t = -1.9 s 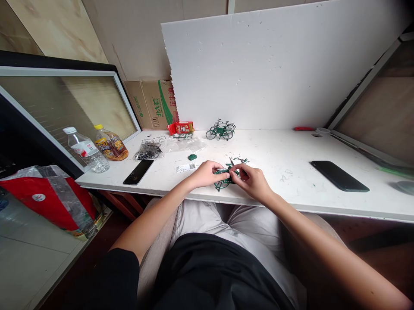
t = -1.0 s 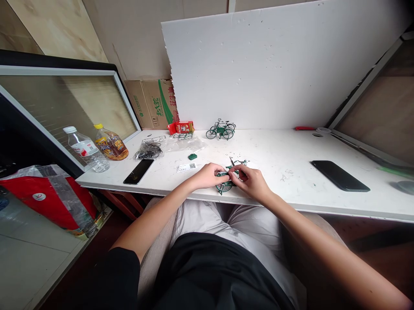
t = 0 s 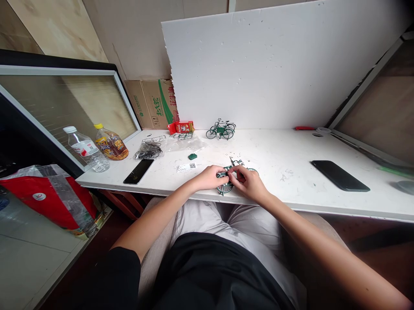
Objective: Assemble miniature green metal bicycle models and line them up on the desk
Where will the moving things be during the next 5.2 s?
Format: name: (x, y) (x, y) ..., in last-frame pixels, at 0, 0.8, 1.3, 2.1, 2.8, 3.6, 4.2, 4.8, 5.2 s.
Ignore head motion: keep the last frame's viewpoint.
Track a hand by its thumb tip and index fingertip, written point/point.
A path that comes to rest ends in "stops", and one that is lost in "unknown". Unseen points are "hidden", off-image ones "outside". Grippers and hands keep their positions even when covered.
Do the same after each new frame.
green miniature bicycle model: (230, 176) (231, 175) (232, 175) (233, 171) (233, 172) (240, 181) (238, 183) stops
left hand: (230, 178)/(228, 181) (229, 179)/(230, 181) (230, 176)/(229, 178) (229, 172)/(227, 175) (230, 172)/(228, 173) (237, 174)/(239, 176) (239, 173)/(238, 179) (235, 174)/(233, 181) (234, 175)/(232, 182)
right hand: (231, 175)/(230, 175) (231, 175)/(228, 175) (231, 175)/(228, 173) (247, 193)/(246, 193) (244, 190)/(244, 192) (241, 172)/(239, 172) (238, 174)/(236, 173) stops

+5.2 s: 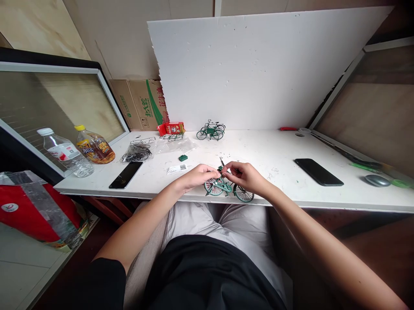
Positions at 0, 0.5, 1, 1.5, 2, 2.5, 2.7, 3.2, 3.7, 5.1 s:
green miniature bicycle model: (227, 186) (227, 184) (226, 186) (227, 186) (220, 176) (221, 161) (221, 161) (224, 159) stops
left hand: (222, 175)/(221, 182) (222, 175)/(222, 178) (222, 177)/(222, 182) (222, 176)/(221, 180) (217, 170)/(216, 171) (214, 165)/(214, 164) (209, 164)/(210, 164) (211, 166)/(213, 164) (206, 168)/(207, 157) (214, 166)/(222, 160)
right hand: (224, 174)/(223, 175) (225, 173)/(222, 174) (224, 175)/(222, 176) (224, 175)/(222, 176) (225, 170)/(224, 174) (218, 167)/(227, 179) (220, 165)/(226, 177) (225, 162)/(230, 174) (226, 162)/(232, 174) (218, 180)/(216, 182)

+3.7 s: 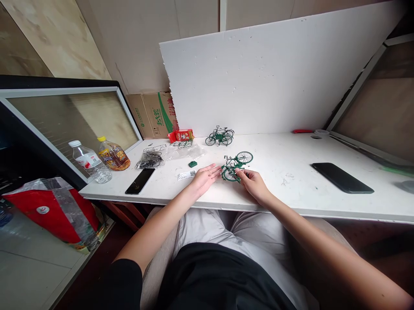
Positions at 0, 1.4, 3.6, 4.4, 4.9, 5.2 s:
green miniature bicycle model: (235, 166) (234, 169) (239, 172) (242, 170) (246, 168) (247, 166)
left hand: (216, 174)/(216, 163) (224, 173)/(232, 167) (228, 176)/(226, 181) (241, 171)/(239, 166) (244, 171)/(243, 166) (245, 171)/(244, 166)
right hand: (236, 169)/(243, 181) (228, 186)/(227, 189) (234, 174)/(233, 177) (247, 165)/(243, 168) (248, 167)/(243, 167) (249, 168)/(245, 166)

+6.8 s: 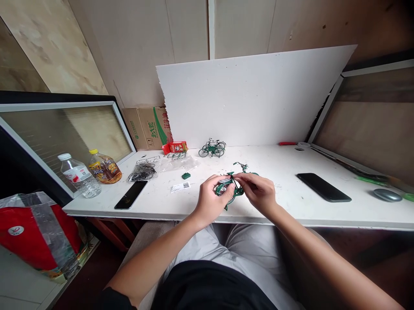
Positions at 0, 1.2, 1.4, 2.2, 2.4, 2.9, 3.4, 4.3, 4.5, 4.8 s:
green miniature bicycle model: (232, 184) (228, 186) (229, 187) (231, 192) (232, 192) (230, 189) (231, 192) (237, 193) (238, 193) (242, 196)
left hand: (234, 185)/(234, 178) (232, 184)/(232, 179) (232, 184)/(232, 179) (233, 183)/(233, 182) (232, 183)/(232, 182) (230, 187)/(232, 182) (230, 187)/(232, 182) (232, 186)/(228, 188) (232, 187)/(229, 187) (234, 190)/(233, 189)
right hand: (238, 179)/(234, 179) (236, 181)/(233, 178) (236, 180)/(233, 180) (236, 183)/(232, 181) (236, 183)/(232, 182) (233, 182)/(231, 184) (231, 181)/(230, 183) (244, 168)/(238, 176) (247, 167)/(239, 169) (242, 171)/(241, 170)

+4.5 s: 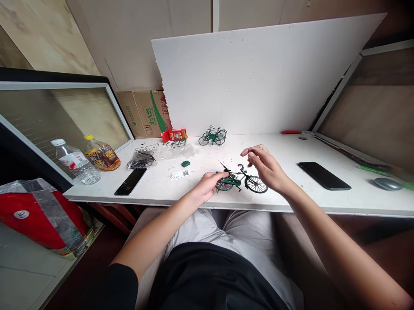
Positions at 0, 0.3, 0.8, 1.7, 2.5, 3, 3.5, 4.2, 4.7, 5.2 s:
green miniature bicycle model: (239, 180) (242, 184) (243, 186) (240, 186) (224, 163) (222, 162) stops
left hand: (233, 175)/(230, 174) (234, 177)/(233, 177) (234, 178)/(234, 179) (234, 177)/(233, 179) (223, 166)/(223, 161) (221, 166)/(222, 160) (221, 167)/(222, 161) stops
right hand: (250, 154)/(241, 156) (245, 158)/(243, 157) (241, 160)/(241, 163) (238, 166)/(236, 169) (237, 167)/(240, 169) (237, 165)/(239, 175) (235, 165)/(235, 176) (236, 161)/(233, 176) (232, 168)/(233, 173) (234, 160)/(232, 177)

